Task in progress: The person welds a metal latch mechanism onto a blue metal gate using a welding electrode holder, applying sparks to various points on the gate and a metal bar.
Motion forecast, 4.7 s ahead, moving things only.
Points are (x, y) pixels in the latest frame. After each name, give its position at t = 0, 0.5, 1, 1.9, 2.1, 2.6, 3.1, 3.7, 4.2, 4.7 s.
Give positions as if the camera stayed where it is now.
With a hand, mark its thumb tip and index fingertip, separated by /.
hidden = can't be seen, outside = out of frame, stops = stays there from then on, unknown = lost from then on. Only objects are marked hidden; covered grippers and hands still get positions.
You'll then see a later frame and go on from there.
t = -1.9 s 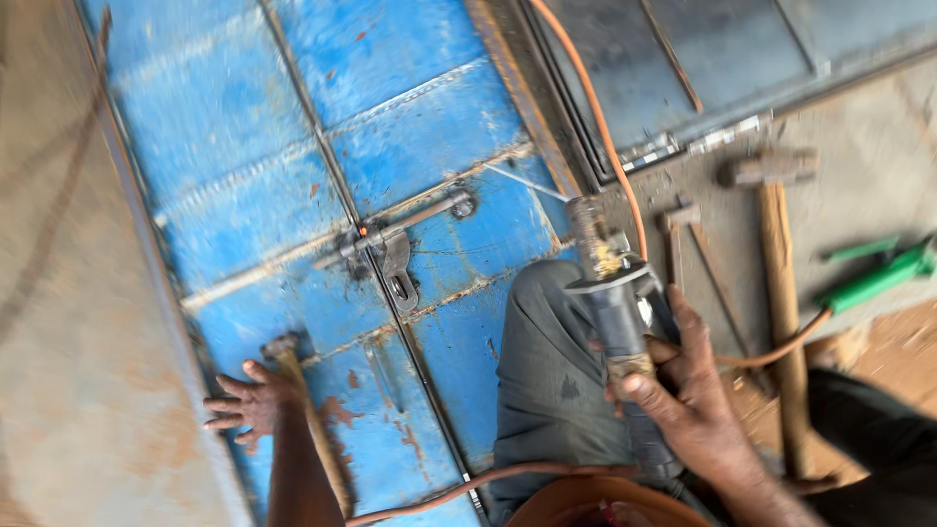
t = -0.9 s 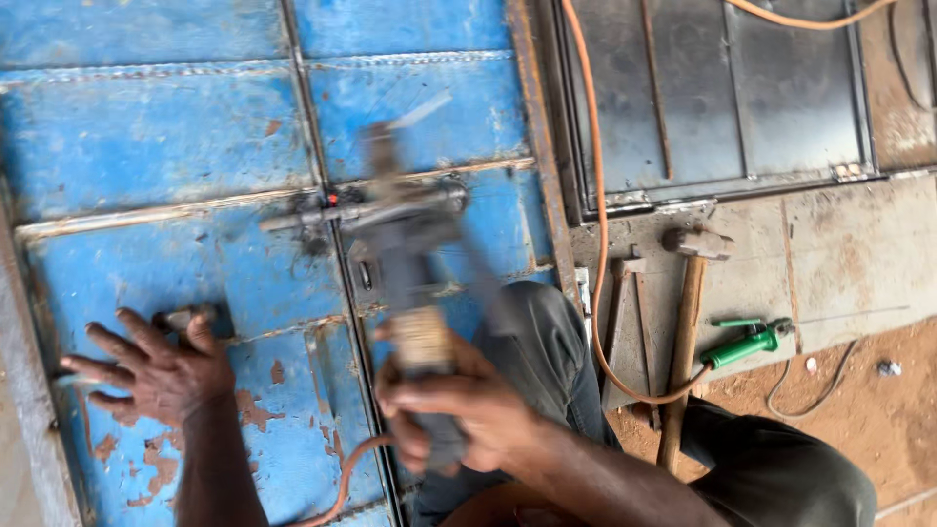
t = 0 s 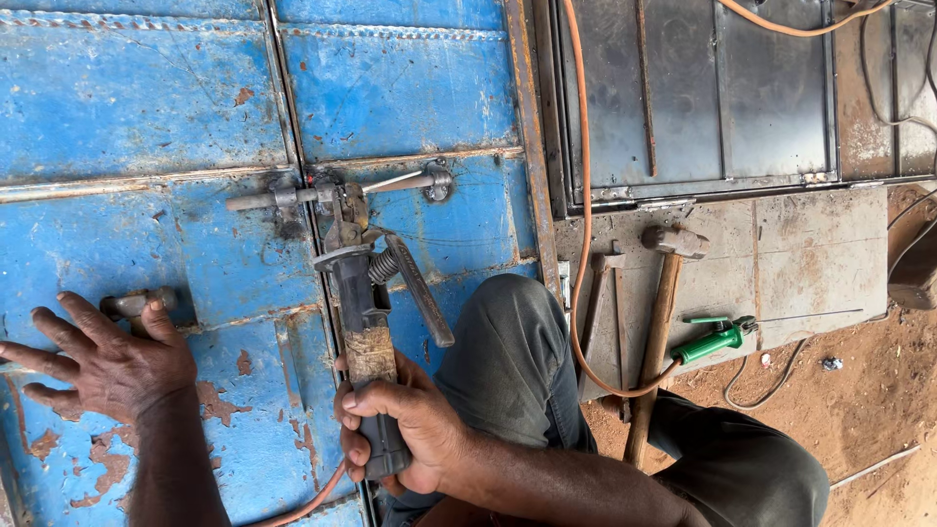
black welding electrode holder: (362, 315) (363, 311) (368, 309) (368, 315) (369, 315) (367, 311) (370, 309) (370, 314) (370, 325) (561, 300)
left hand: (147, 296)/(65, 293) (151, 299)/(71, 296) (148, 304)/(71, 302) (149, 304)/(65, 303) (152, 301)/(65, 301) (154, 301)/(66, 305) (148, 307)/(64, 305) (143, 306)/(52, 309) (133, 320)/(42, 327) (80, 310)/outside
right hand: (356, 396)/(338, 360) (355, 394)/(344, 359) (361, 384)/(340, 349) (364, 397)/(343, 359) (363, 394)/(345, 356) (360, 390)/(341, 357) (359, 391)/(347, 356) (362, 395)/(344, 358) (363, 403)/(348, 366) (539, 362)/(537, 316)

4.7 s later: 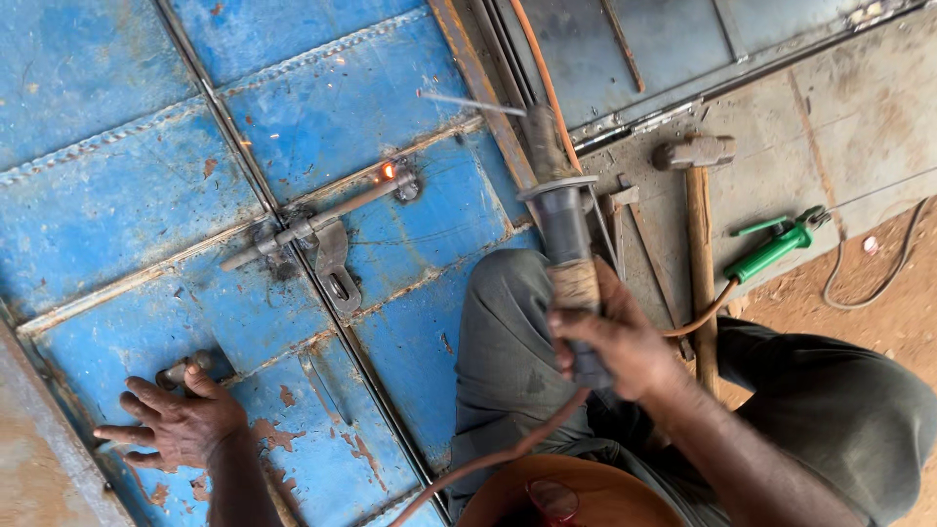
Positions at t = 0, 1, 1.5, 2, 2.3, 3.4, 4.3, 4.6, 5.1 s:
black welding electrode holder: (567, 246) (550, 254) (555, 246) (594, 244) (584, 251) (580, 249) (608, 345) outside outside
left hand: (184, 363)/(130, 382) (160, 372)/(95, 406) (153, 373)/(83, 407) (139, 379)/(69, 408) (128, 380)/(58, 412) (136, 382)/(69, 412) (254, 344)/(195, 329) (458, 430)/(384, 324) outside
right hand: (552, 321)/(550, 269) (525, 322)/(513, 291) (525, 316)/(512, 280) (532, 339)/(521, 292) (518, 340)/(508, 294) (513, 330)/(502, 293) (503, 396)/(487, 346) (460, 436)/(425, 404) (568, 311)/(556, 291)

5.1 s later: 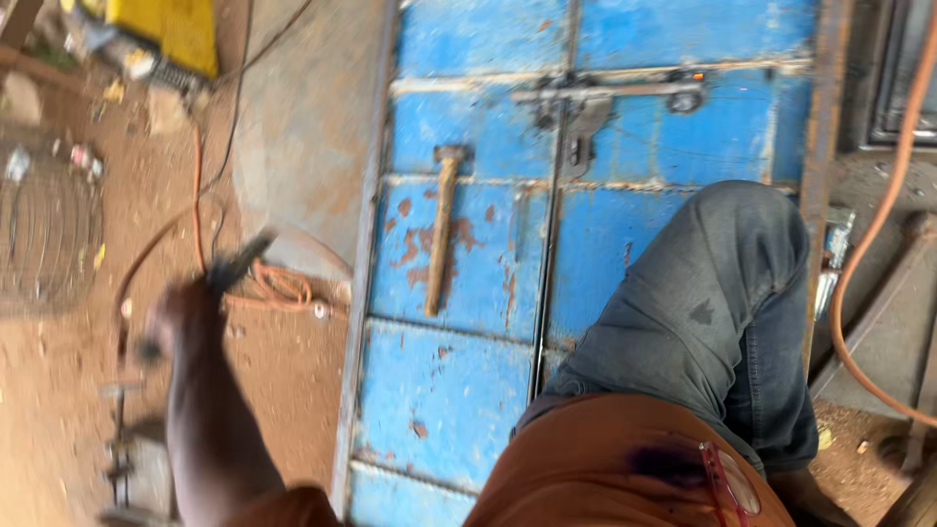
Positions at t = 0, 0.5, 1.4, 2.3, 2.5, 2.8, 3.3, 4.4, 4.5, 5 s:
black welding electrode holder: (217, 281) (331, 309) (368, 217) stops
shiny silver tower bolt latch: (832, 261) (832, 261) (832, 261) (832, 261) (832, 261) (832, 261) (856, 301) outside outside outside
left hand: (225, 254)/(210, 257) (389, 310)/(363, 318) (554, 272)/(534, 241) (532, 236)/(507, 220) (531, 238)/(512, 229) (538, 236)/(520, 225) (532, 239)/(513, 229) (608, 96)/(613, 76) (554, 97)/(561, 84) (528, 244)/(509, 223)
right hand: (844, 323)/(843, 309) outside outside outside (857, 302)/(858, 290) (826, 284)/(810, 285) (859, 310)/(853, 326) outside outside outside

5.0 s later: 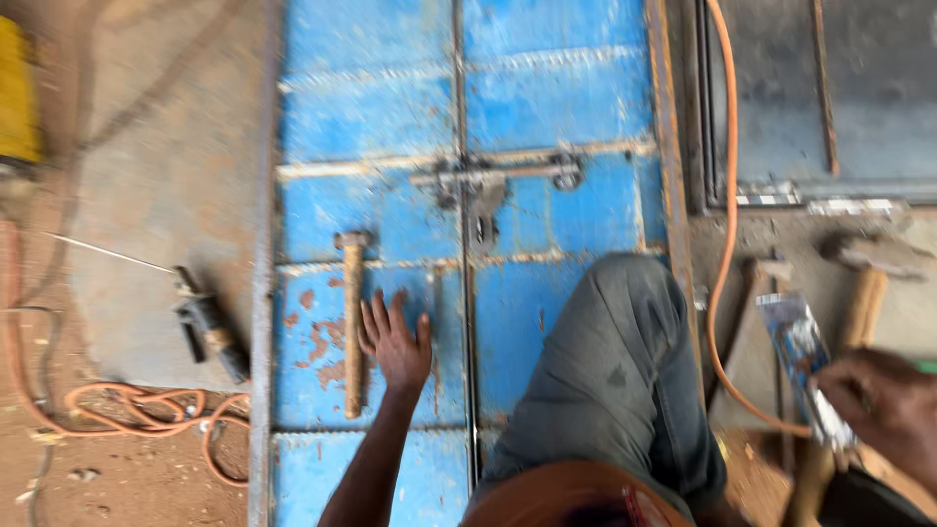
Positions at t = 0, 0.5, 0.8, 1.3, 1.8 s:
shiny silver tower bolt latch: (805, 366) (803, 298) (655, 222) (630, 300) (684, 282)
left hand: (425, 314)/(399, 292) (425, 294)/(411, 298) (409, 310)/(390, 312) (433, 356)/(414, 353) (462, 374)/(445, 364)
right hand: (817, 392)/(815, 385) (820, 322)/(833, 315) (690, 246)/(709, 250) (666, 313)/(670, 307) (702, 306)/(711, 256)

